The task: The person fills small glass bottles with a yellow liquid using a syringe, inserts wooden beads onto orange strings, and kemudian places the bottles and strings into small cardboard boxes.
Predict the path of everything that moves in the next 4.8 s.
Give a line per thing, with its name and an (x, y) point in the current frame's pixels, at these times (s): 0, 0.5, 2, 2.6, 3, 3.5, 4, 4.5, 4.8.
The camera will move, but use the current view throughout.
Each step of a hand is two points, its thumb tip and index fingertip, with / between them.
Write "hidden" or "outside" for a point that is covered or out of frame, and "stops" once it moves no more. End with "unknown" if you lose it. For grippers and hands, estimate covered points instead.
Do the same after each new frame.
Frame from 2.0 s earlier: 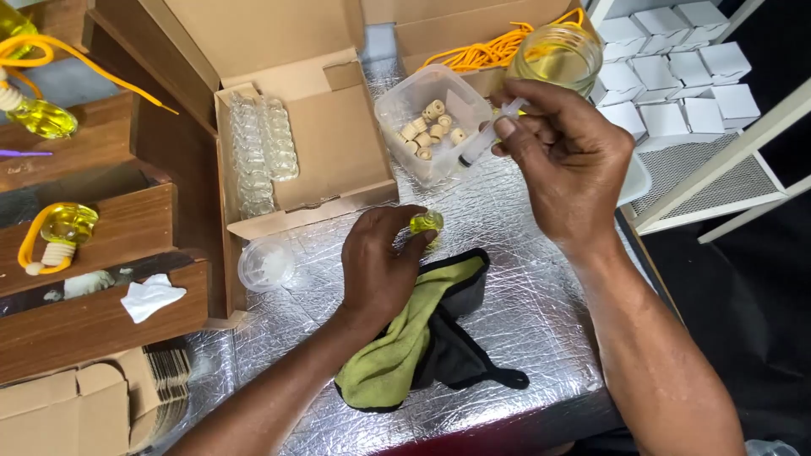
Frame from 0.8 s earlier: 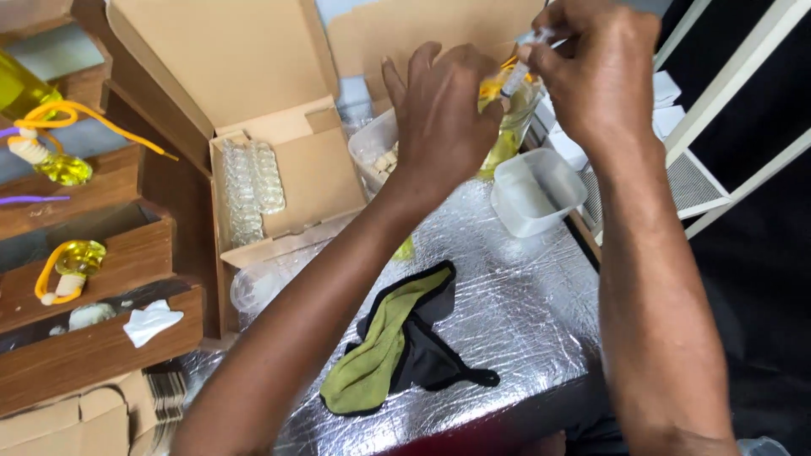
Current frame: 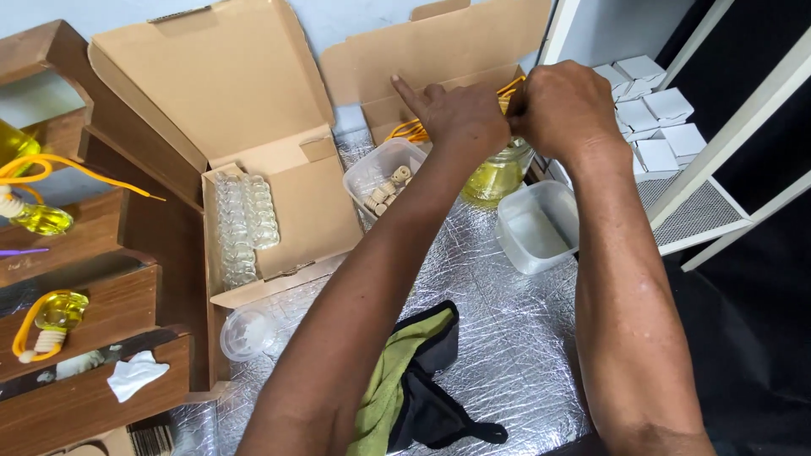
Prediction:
clear plastic syringe: hidden hidden hidden (503, 139) (510, 102) (495, 69) (442, 113) (410, 221) (415, 230)
left hand: (491, 123)/(486, 127) (489, 121)/(472, 144) (486, 125)/(473, 140) (487, 140)/(478, 141) (514, 123)/(494, 122) (497, 89)/(497, 106) (395, 188)/(384, 156) (395, 304)/(391, 266) (401, 285)/(392, 262)
right hand: (517, 124)/(523, 125) (516, 124)/(515, 129) (512, 125)/(518, 107) (512, 118)/(520, 106) (532, 70)/(544, 72) (504, 67)/(504, 23) (440, 110)/(432, 62) (414, 217)/(419, 168) (420, 225)/(427, 178)

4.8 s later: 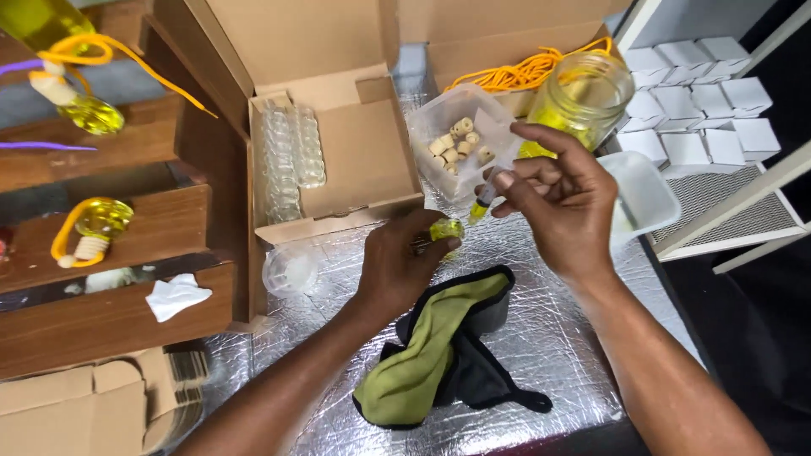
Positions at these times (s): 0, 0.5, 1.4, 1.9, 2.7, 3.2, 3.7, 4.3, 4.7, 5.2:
clear plastic syringe: (494, 180) (488, 185) (482, 192) (481, 193) (480, 194) (479, 195) (478, 198) stops
small glass bottle of yellow liquid: (445, 231) (457, 237) stops
left hand: (457, 241)/(450, 216) (471, 248)/(465, 237) (472, 253)/(467, 241) (472, 253)/(464, 241) (470, 253)/(464, 238) (470, 252)/(463, 238) (470, 252)/(463, 238) (469, 254)/(464, 235) (470, 252)/(467, 241) (469, 249)/(465, 232)
right hand: (501, 175)/(519, 124) (493, 183)/(513, 138) (487, 186)/(506, 145) (485, 188)/(501, 149) (483, 190)/(499, 152) (481, 190)/(496, 154) (482, 189)/(493, 158) (478, 195)/(491, 167) stops

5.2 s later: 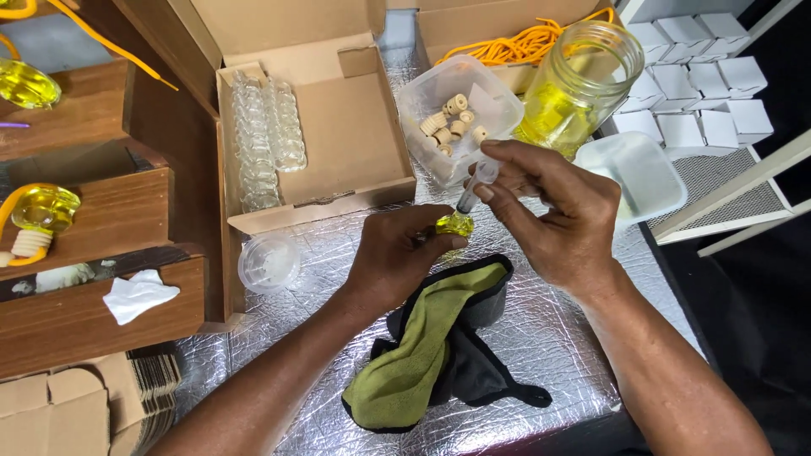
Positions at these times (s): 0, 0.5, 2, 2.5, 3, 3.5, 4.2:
clear plastic syringe: (475, 186) (534, 144) (616, 198) stops
small glass bottle of yellow liquid: (454, 225) (453, 222) (419, 198) (436, 206) (445, 206) (448, 208) (435, 205)
green and black cloth: (435, 345) (435, 345) (456, 341) (462, 320) (468, 314) stops
left hand: (466, 239)/(462, 220) (464, 236)/(459, 220) (428, 207)/(420, 179) (445, 217)/(436, 191) (455, 220)/(449, 196) (456, 217)/(448, 194) (443, 217)/(437, 197)
right hand: (479, 186)/(495, 147) (549, 140)/(561, 109) (433, 288)/(412, 271) (454, 294)/(440, 282) (291, 254)/(286, 267) (279, 252)/(259, 264) (446, 189)/(432, 172)

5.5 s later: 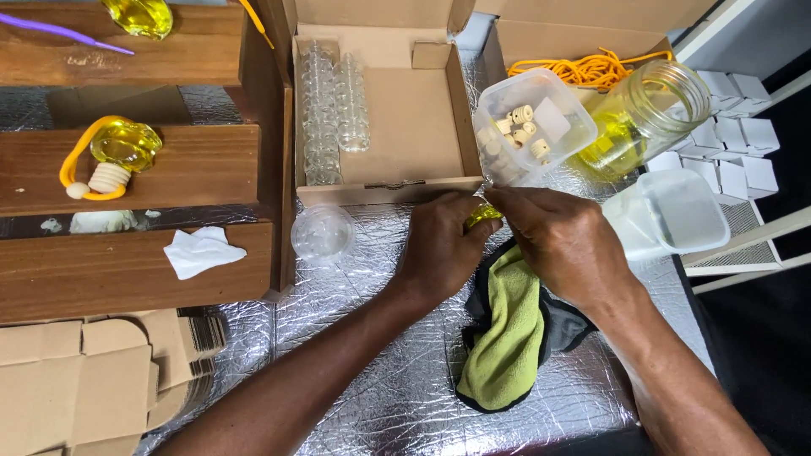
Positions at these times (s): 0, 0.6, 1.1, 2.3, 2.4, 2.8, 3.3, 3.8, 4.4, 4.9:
small glass bottle of yellow liquid: (483, 217) (494, 203) (508, 205) (582, 177) (595, 174) (601, 180) (526, 189) (522, 215) (489, 192) hidden
green and black cloth: (513, 326) (513, 326) (513, 326) (496, 344) (493, 307) (547, 257) (533, 275) (529, 288) (503, 263) (527, 257)
small translucent plastic stopper: hidden (503, 193) (521, 189) (600, 159) (617, 157) (613, 156) (528, 174) (511, 177) (491, 181) hidden
left hand: (492, 222)/(489, 208) (507, 215)/(495, 186) (516, 218)/(486, 156) (549, 281)/(522, 284) (540, 230)/(534, 236) (525, 183)/(552, 179) (504, 205)/(511, 156) (514, 198)/(521, 159) (478, 154)/(498, 163) (525, 236)/(515, 238)
right hand: (508, 208)/(485, 194) (546, 203)/(540, 196) (515, 216)/(516, 190) (586, 194)/(588, 148) (596, 192)/(606, 142) (593, 192)/(614, 138) (527, 204)/(542, 168) (534, 193)/(524, 186) (522, 245)/(511, 248) (551, 195)/(541, 190)

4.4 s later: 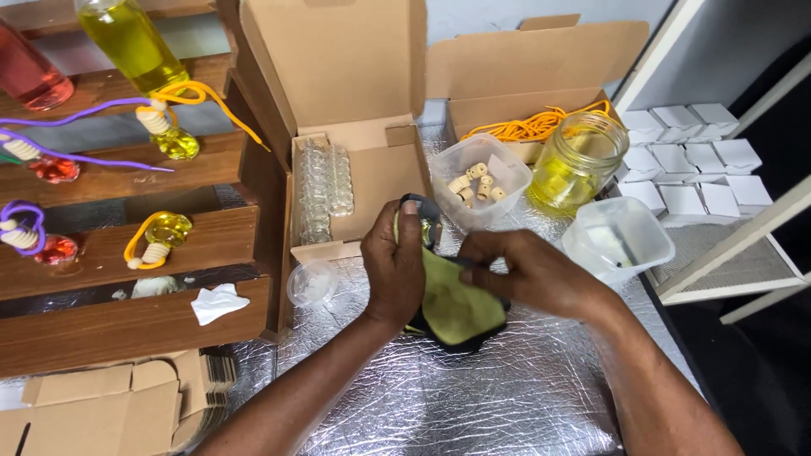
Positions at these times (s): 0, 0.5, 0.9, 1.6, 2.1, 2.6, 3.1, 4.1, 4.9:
small glass bottle of yellow liquid: (427, 233) hidden hidden hidden (445, 252) (443, 251) (471, 234) (446, 203) (466, 232)
green and black cloth: (454, 291) (477, 284) (483, 295) (469, 296) (467, 296) (467, 294) (487, 309) (475, 311) (488, 296)
small translucent plastic stopper: (427, 224) hidden hidden hidden (441, 239) hidden hidden (452, 186) hidden
left hand: (409, 205)/(435, 210) (463, 265)/(463, 269) (473, 276)/(467, 296) (445, 252)/(456, 295) (418, 228)/(447, 266) (405, 216)/(440, 262) (448, 240)/(456, 285) (441, 212)/(446, 186) (463, 238)/(476, 216)
right hand: (467, 274)/(460, 278) (474, 230)/(469, 227) (487, 216)/(477, 210) (477, 230)/(480, 193) (448, 248)/(444, 232) (453, 242)/(452, 233) (478, 219)/(480, 207) (495, 308)/(484, 289) (485, 212)/(500, 220)

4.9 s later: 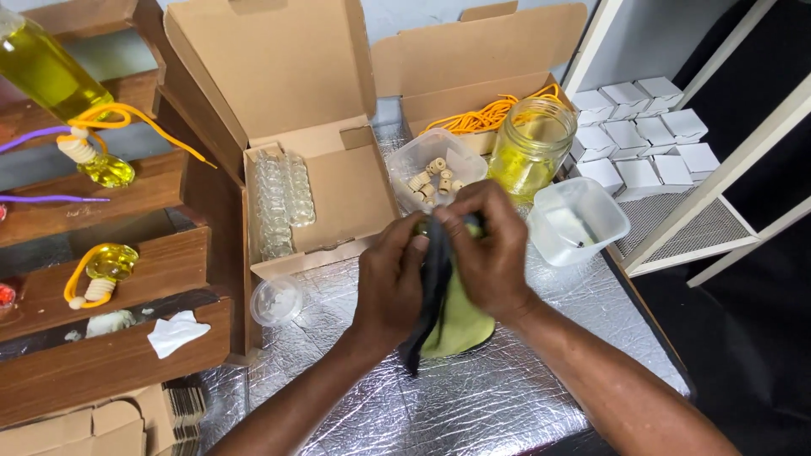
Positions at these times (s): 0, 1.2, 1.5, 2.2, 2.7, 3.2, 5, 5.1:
small glass bottle of yellow liquid: (422, 229) (419, 224) (405, 210) (418, 214) (413, 221) (435, 239) (443, 262) (431, 260)
green and black cloth: (446, 291) (446, 283) (442, 291) (440, 278) (435, 281) (437, 292) (364, 375) (364, 375)
small translucent plastic stopper: hidden hidden (407, 190) (415, 200) (408, 200) (433, 214) hidden hidden
left hand: (419, 235)/(430, 212) (422, 230)/(438, 211) (397, 216)/(407, 184) (409, 217)/(424, 197) (400, 215)/(398, 202) (428, 227)/(447, 209) (459, 276)/(461, 242) (447, 273)/(443, 253)
right hand: (436, 208)/(452, 213) (457, 187)/(473, 191) (439, 203)/(452, 206) (458, 186)/(469, 188) (450, 197)/(460, 200) (449, 199)/(460, 210) (499, 373)/(535, 404) (477, 296)/(478, 315)

